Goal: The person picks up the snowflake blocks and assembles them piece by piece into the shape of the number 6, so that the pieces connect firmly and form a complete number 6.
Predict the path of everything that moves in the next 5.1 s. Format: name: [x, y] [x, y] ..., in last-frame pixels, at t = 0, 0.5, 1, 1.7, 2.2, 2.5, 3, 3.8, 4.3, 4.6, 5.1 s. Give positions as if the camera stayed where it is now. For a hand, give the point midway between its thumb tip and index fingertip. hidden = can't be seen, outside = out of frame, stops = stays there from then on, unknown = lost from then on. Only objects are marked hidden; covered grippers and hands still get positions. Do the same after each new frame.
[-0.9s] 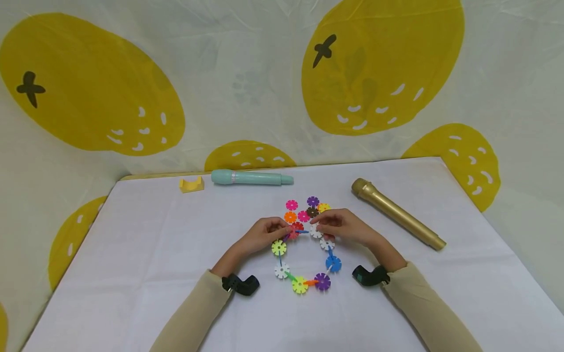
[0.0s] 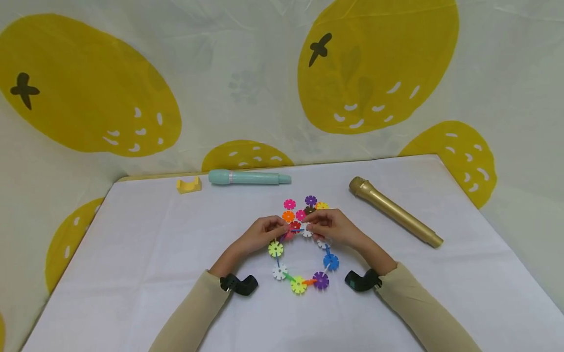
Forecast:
white snowflake block: [307, 230] [301, 234] [300, 232] [301, 237] [300, 234] [299, 232] [299, 227] stops
white snowflake block: hidden hidden hidden [336, 212] [330, 211] [320, 217] [310, 230] [304, 228] stops
right hand: [311, 227] [310, 228] [330, 215] [339, 212] [331, 214] [325, 222] [318, 233] [313, 230] stops

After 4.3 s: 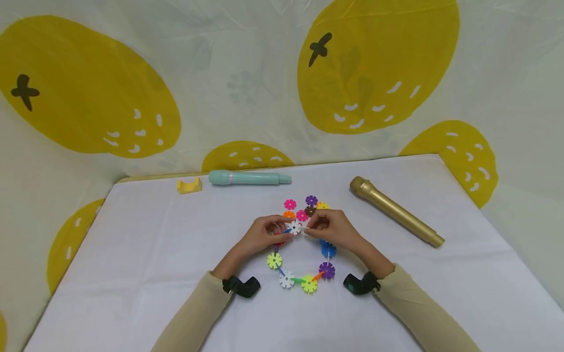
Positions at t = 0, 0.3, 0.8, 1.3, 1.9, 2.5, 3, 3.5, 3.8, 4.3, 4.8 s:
right hand: [312, 232] [312, 233] [312, 232] [313, 233] [319, 235] [320, 233] [317, 236] [315, 234] [312, 235] [321, 227] [325, 228]

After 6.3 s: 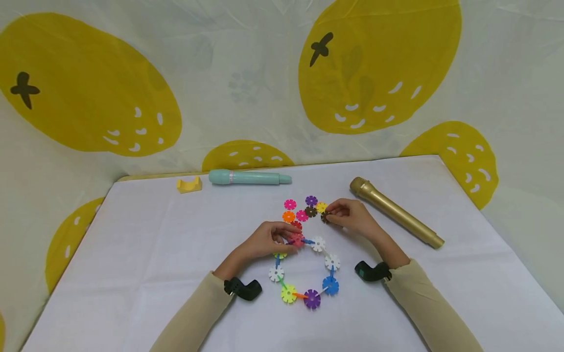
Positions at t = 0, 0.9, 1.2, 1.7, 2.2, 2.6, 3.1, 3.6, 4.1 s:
white snowflake block: [318, 243] [320, 246] [319, 249] [319, 247] [318, 246] [316, 252] stops
white snowflake block: [326, 252] [327, 256] [326, 258] [326, 256] [325, 256] [323, 263] stops
brown snowflake block: [325, 216] [309, 235] [307, 237] [306, 235] [304, 235] [306, 240] stops
right hand: [334, 216] [318, 234] [317, 235] [315, 235] [313, 236] [316, 234] [308, 230] [302, 228] [309, 234]

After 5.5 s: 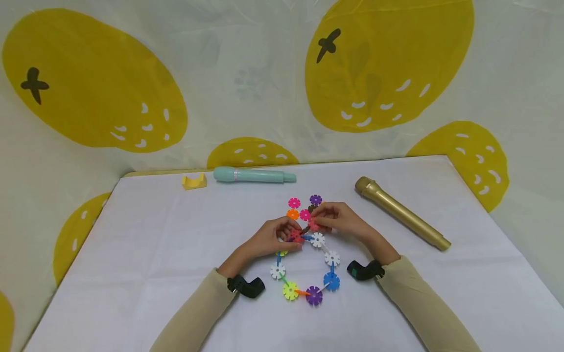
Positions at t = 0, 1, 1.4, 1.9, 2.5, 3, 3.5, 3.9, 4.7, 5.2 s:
brown snowflake block: [305, 230] [304, 231] [303, 232] [302, 230] [302, 230] [302, 230] [301, 228] [300, 227] [300, 229] [294, 238]
red snowflake block: [314, 225] [311, 227] [309, 226] [308, 224] [308, 224] [307, 224] [306, 221] [305, 220] [306, 221] [299, 229]
yellow snowflake block: [326, 205] [326, 205] [326, 205] [326, 205] [326, 207] [327, 208] [320, 217] [317, 219] [316, 220] [309, 226]
right hand: [319, 220] [315, 222] [318, 220] [331, 212] [334, 209] [335, 208] [329, 218] [326, 222] [325, 223] [319, 228]

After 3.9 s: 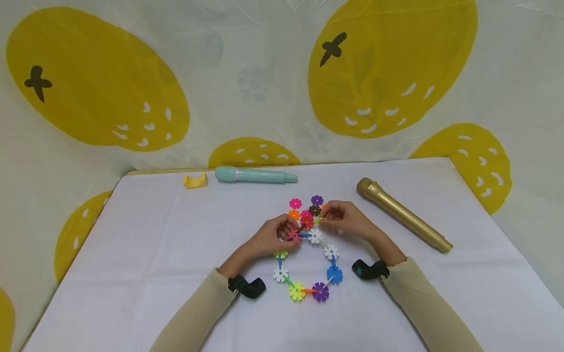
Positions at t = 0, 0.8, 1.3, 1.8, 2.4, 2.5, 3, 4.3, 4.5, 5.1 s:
brown snowflake block: [301, 228] [301, 229] [295, 238] stops
red snowflake block: [307, 221] [307, 222] [301, 230] stops
yellow snowflake block: [318, 220] [318, 221] [311, 227] stops
orange snowflake block: [323, 207] [323, 207] [323, 207] [323, 207] [323, 207] [323, 207] [328, 208] [325, 217] [323, 218] [318, 220]
right hand: [327, 222] [326, 223] [320, 229] [317, 229] [326, 219] [329, 216] [335, 210] [331, 212] [329, 213] [325, 214]

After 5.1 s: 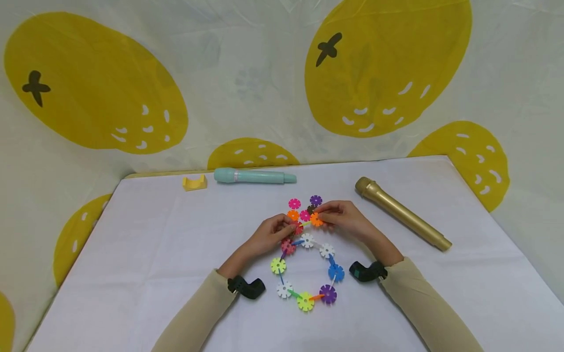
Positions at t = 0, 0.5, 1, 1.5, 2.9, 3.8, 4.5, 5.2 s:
white snowflake block: [307, 241] [307, 241] [306, 240] [306, 241] [298, 251] stops
brown snowflake block: [293, 238] [293, 238] [292, 237] [292, 239] [283, 253] stops
red snowflake block: [298, 228] [298, 228] [298, 228] [297, 230] [285, 243] stops
yellow snowflake block: [307, 224] [307, 224] [306, 224] [305, 226] [292, 234] [290, 231] stops
orange snowflake block: [316, 220] [317, 220] [316, 220] [313, 223] [300, 229] [297, 225] stops
brown snowflake block: [312, 209] [312, 209] [312, 209] [312, 209] [312, 210] [313, 212] [308, 219] [307, 223]
right hand: [324, 214] [324, 215] [323, 215] [321, 217] [318, 216] [321, 213] [316, 221] [318, 225]

